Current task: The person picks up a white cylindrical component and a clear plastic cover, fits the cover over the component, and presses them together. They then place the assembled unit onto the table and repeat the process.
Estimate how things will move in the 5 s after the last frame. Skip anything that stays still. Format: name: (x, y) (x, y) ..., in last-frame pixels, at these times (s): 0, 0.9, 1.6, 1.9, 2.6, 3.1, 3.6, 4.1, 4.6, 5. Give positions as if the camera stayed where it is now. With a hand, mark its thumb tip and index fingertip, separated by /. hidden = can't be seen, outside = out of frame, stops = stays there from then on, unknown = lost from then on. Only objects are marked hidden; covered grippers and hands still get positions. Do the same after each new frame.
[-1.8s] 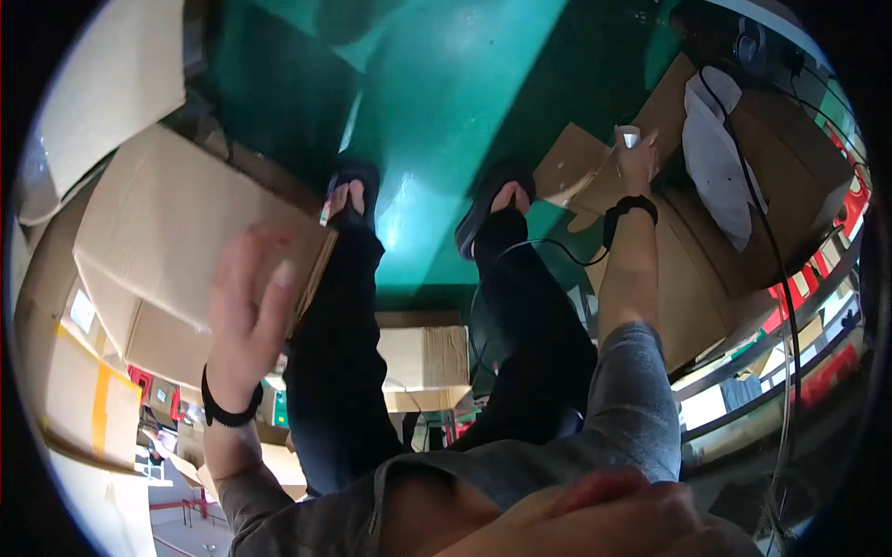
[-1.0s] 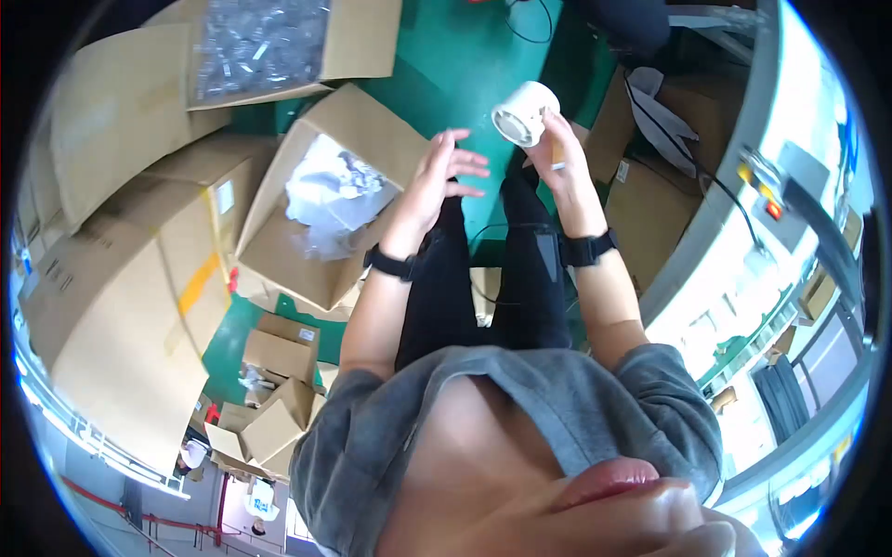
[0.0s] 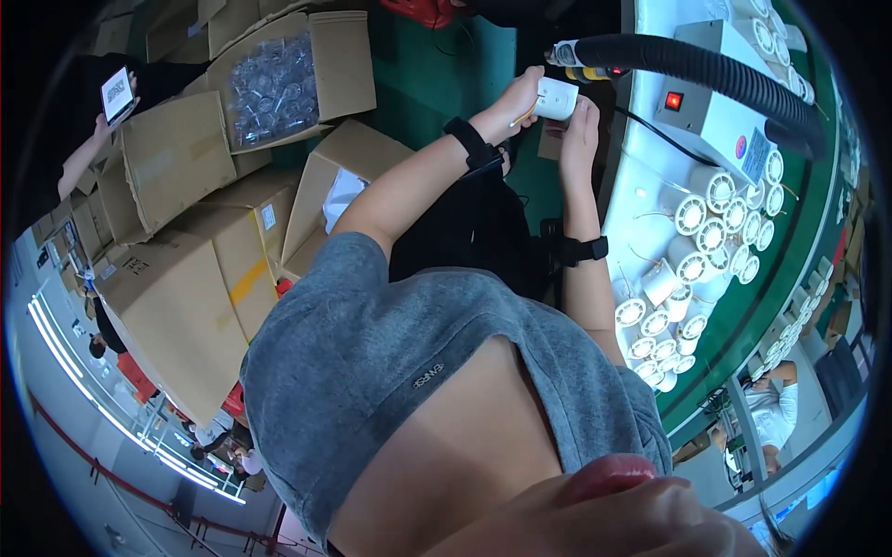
white cylindrical component with wire: (555, 99) (513, 65) (526, 89) (521, 104) (515, 127) (543, 191) (560, 178) (526, 177) (495, 147) (586, 265)
left hand: (537, 68)/(550, 95) (508, 49)/(504, 44) (516, 83)/(507, 80) (518, 96)/(511, 82) (511, 183)/(495, 101) (552, 250)/(545, 179) (570, 240)/(576, 169) (549, 223)/(569, 141) (486, 105)/(508, 133) (620, 250)/(637, 212)
right hand: (583, 103)/(571, 97) (536, 66)/(501, 63) (513, 80)/(530, 77) (522, 84)/(509, 82) (524, 94)/(500, 93) (603, 123)/(527, 114) (613, 153)/(562, 116) (545, 124)/(496, 124) (549, 187)/(566, 147) (567, 282)/(608, 237)

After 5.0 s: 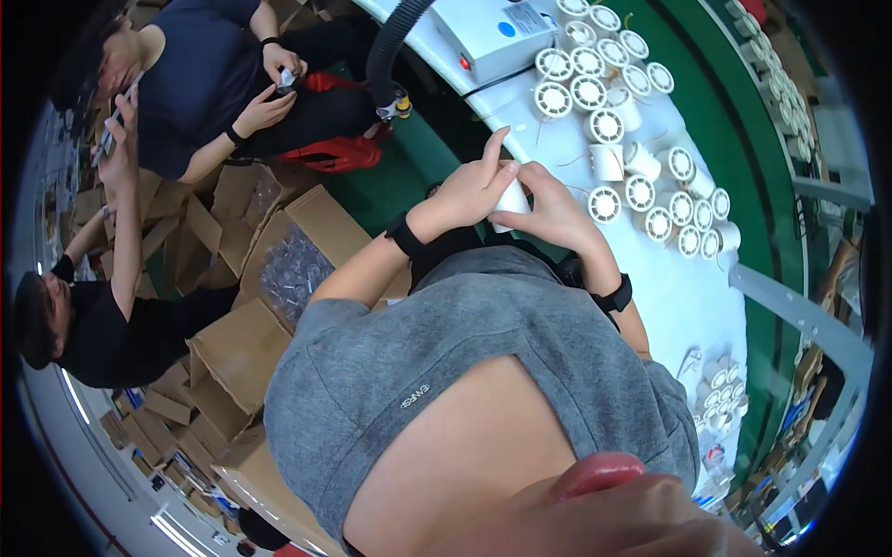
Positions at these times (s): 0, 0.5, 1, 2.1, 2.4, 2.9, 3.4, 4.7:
white cylindrical component with wire: (509, 198) (638, 220) (499, 209) (427, 133) (395, 160) (344, 185) (330, 178) (349, 235)
clear plastic cover: hidden hidden hidden outside outside outside outside (436, 137)
left hand: (512, 165)/(508, 136) (574, 118)/(563, 106) (490, 170)/(518, 183) (405, 126)/(424, 133) (383, 145)/(394, 152) (327, 176)/(344, 177) (312, 174)/(326, 171) (328, 222)/(347, 219)
right hand: (501, 218)/(503, 168) (654, 221)/(634, 177) (494, 189)/(492, 151) (509, 95)/(504, 104) unknown

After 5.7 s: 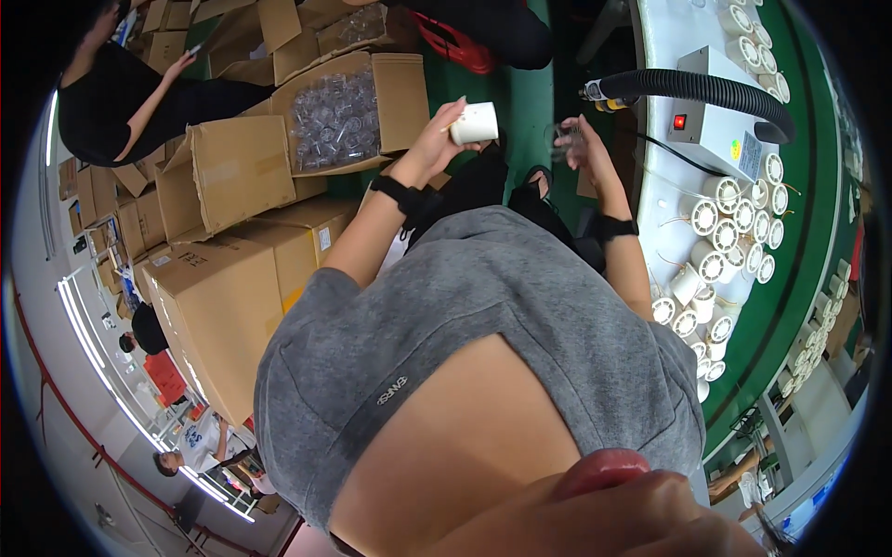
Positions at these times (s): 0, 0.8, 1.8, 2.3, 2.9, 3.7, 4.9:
white cylindrical component with wire: (474, 124) (525, 132) (556, 185) (553, 183) (600, 190) (713, 260) (744, 305)
clear plastic cover: (569, 142) (573, 158) (560, 189) (557, 186) (604, 193) (708, 254) (741, 303)
left hand: (456, 101)/(471, 108) (530, 120)/(519, 112) (513, 168)/(561, 138) (510, 168)/(575, 125) (578, 229)/(608, 161) (603, 145)/(624, 120) (597, 187)/(606, 177)
right hand: (584, 116)/(567, 122) (561, 181)/(587, 133) (550, 218)/(566, 152) (546, 215)/(578, 151) (617, 242)/(649, 155) (736, 254)/(693, 202) (790, 251)/(801, 249)

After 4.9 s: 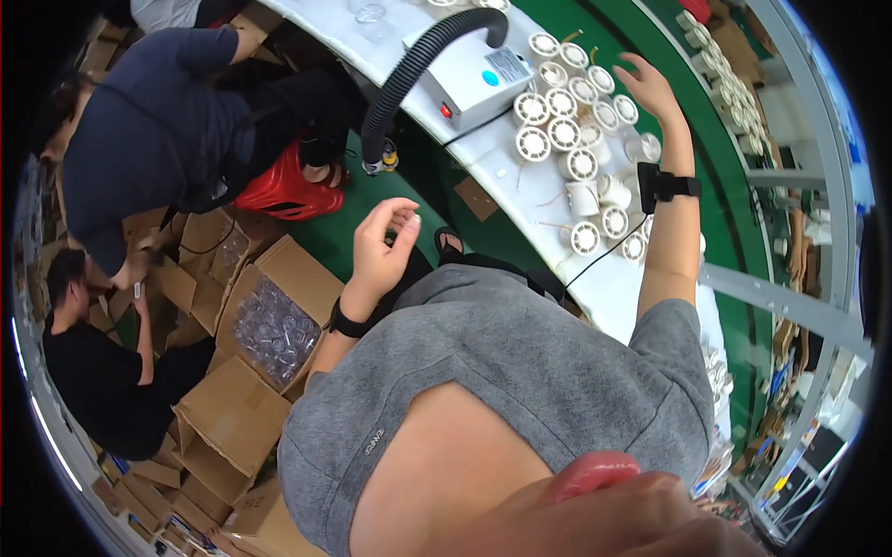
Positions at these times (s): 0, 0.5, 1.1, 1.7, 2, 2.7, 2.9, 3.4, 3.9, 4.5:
white cylindrical component with wire: hidden hidden hidden (398, 225) (333, 204) (306, 226) (304, 217) (287, 191) (344, 179) (394, 196)
clear plastic cover: (369, 15) (369, 15) (369, 15) hidden hidden hidden hidden hidden (496, 231) (537, 256)
left hand: (412, 221)/(413, 208) (359, 266)/(356, 258) (371, 229)/(365, 221) (357, 161)/(405, 147) (291, 170)/(332, 174) (275, 222)/(302, 213) (275, 211)/(300, 201) (263, 183)/(291, 176) (321, 160)/(343, 162) (379, 180)/(394, 188)
right hand: (614, 70)/(623, 57) (510, 33)/(536, 24) (512, 22)/(537, 19) (370, 194)/(369, 189) (347, 67)/(366, 77) (376, 27)/(389, 6) (375, 27)/(382, 5) unknown

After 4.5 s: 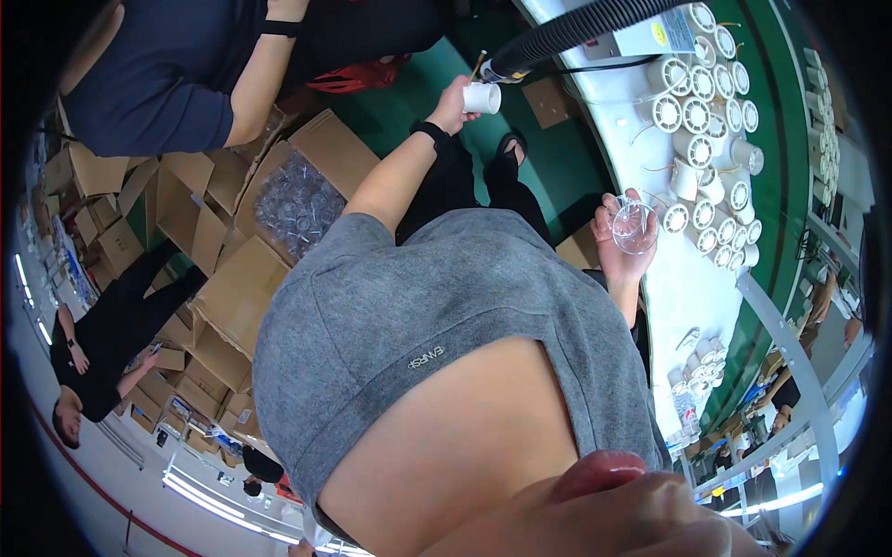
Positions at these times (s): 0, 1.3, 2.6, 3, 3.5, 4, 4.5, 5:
white cylindrical component with wire: (481, 99) (401, 137) (537, 203) (539, 205) (589, 179) (742, 160) stops
clear plastic cover: (634, 227) (476, 114) (541, 203) (542, 206) (584, 175) (739, 157) stops
left hand: (466, 78)/(481, 89) (373, 122)/(398, 115) (496, 169)/(525, 130) (479, 184)/(525, 116) (495, 118)/(532, 110) (494, 113)/(500, 118) (484, 106)/(487, 108) (458, 124)/(460, 124)
right hand: (655, 210)/(628, 190) (488, 87)/(478, 92) (540, 207)/(535, 144) (542, 205)/(539, 143) (602, 176)/(607, 134) (735, 151)/(753, 147) outside outside

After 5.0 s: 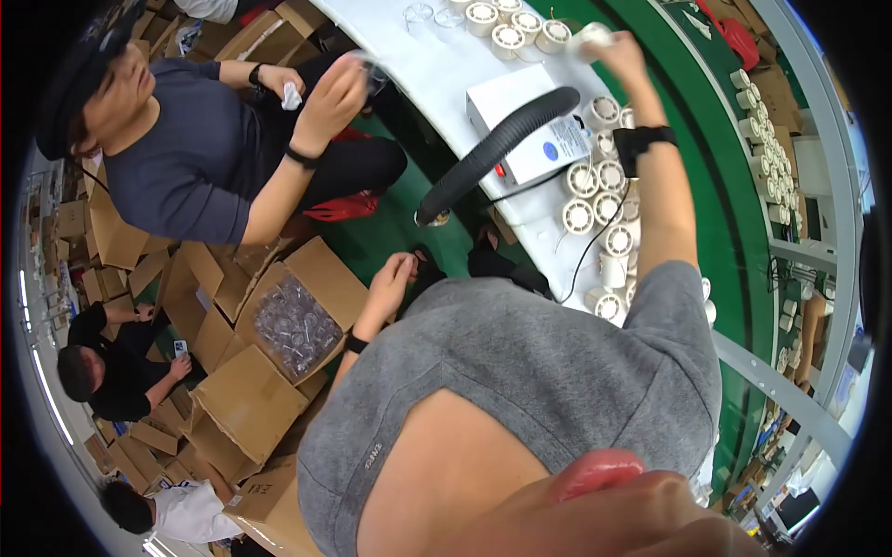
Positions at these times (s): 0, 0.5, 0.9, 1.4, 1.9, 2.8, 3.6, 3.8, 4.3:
white cylindrical component with wire: (590, 42) (509, 297) (431, 278) (429, 223) (422, 231) (349, 266) (349, 229) (332, 249) (324, 250)
clear plastic cover: (449, 17) hidden hidden hidden hidden hidden (506, 280) (458, 243) (419, 225)
left hand: (407, 259)/(412, 258) (458, 265)/(467, 267) (430, 254)/(444, 271) (416, 218)/(433, 220) (406, 219)/(409, 213) (330, 262)/(345, 251) (322, 219)/(345, 208) (308, 237)/(331, 232) (300, 249)/(320, 237)
right hand: (584, 47)/(604, 37) (508, 277)/(492, 260) (438, 267)/(455, 249) (513, 269)/(502, 271) (529, 261)/(520, 260) (432, 58)/(466, 41) (537, 256)/(501, 237) (478, 219)/(453, 226) (434, 202)/(421, 214)

